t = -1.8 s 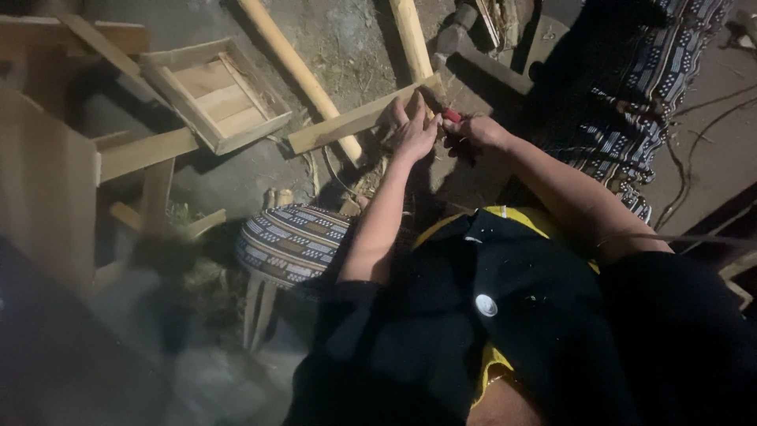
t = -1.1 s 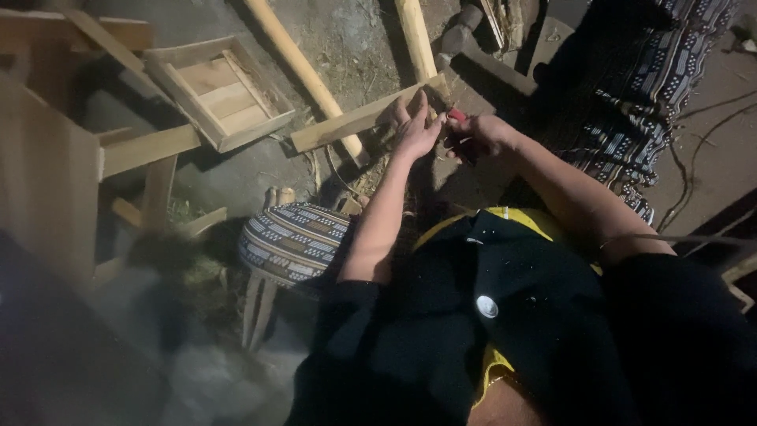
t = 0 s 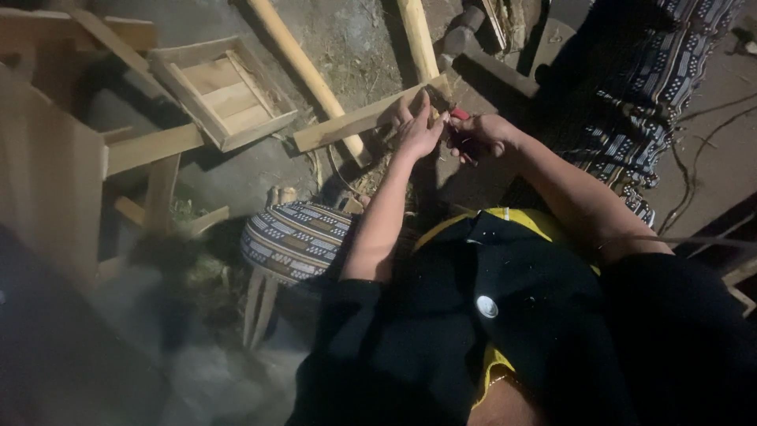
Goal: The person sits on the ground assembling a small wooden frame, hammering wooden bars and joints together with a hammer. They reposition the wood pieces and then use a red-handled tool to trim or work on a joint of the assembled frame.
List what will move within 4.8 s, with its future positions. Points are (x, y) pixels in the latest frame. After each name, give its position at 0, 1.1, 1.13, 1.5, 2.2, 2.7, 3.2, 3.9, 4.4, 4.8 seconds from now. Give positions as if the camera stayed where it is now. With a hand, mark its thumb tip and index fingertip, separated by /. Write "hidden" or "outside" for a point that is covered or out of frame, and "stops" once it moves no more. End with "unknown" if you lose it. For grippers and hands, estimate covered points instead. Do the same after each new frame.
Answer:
red-handled pliers: (457, 115) (474, 106) (475, 104) (465, 110) (454, 118) (454, 118) (451, 113) stops
left hand: (447, 113)/(426, 93) (453, 118)/(420, 88) (452, 117)/(421, 87) (431, 101)/(427, 106) (453, 124)/(443, 120) (451, 131)/(451, 128) (441, 129)/(441, 122) (442, 127)/(450, 129) (439, 130)/(437, 127) (438, 122)/(442, 128)
right hand: (450, 117)/(453, 136) (468, 129)/(483, 114) (468, 129)/(483, 115) (462, 127)/(467, 127) (461, 134)/(464, 139) (467, 147)/(462, 141) (455, 124)/(462, 133) (450, 123)/(452, 126) (458, 126)/(452, 135) (455, 114)/(453, 134)

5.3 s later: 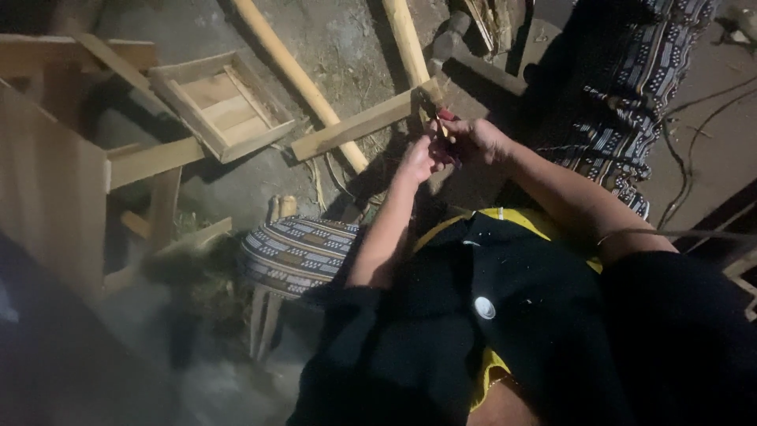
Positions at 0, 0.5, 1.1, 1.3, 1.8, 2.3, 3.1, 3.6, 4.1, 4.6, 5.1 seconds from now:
left hand: (431, 132)/(439, 141) (424, 135)/(421, 110) (418, 140)/(416, 98) (421, 145)/(417, 103) (416, 141)/(416, 96) (415, 142)/(415, 97) (426, 146)/(414, 96) (418, 144)/(415, 100) stops
right hand: (440, 123)/(436, 133) (443, 117)/(440, 124) (440, 129)/(440, 138) (438, 137)/(444, 148) (439, 131)/(436, 143) (435, 129)/(439, 148) (436, 131)/(440, 146) (436, 135)/(437, 144) (426, 135)/(430, 140) (425, 140)/(429, 142) (424, 138)/(427, 148)

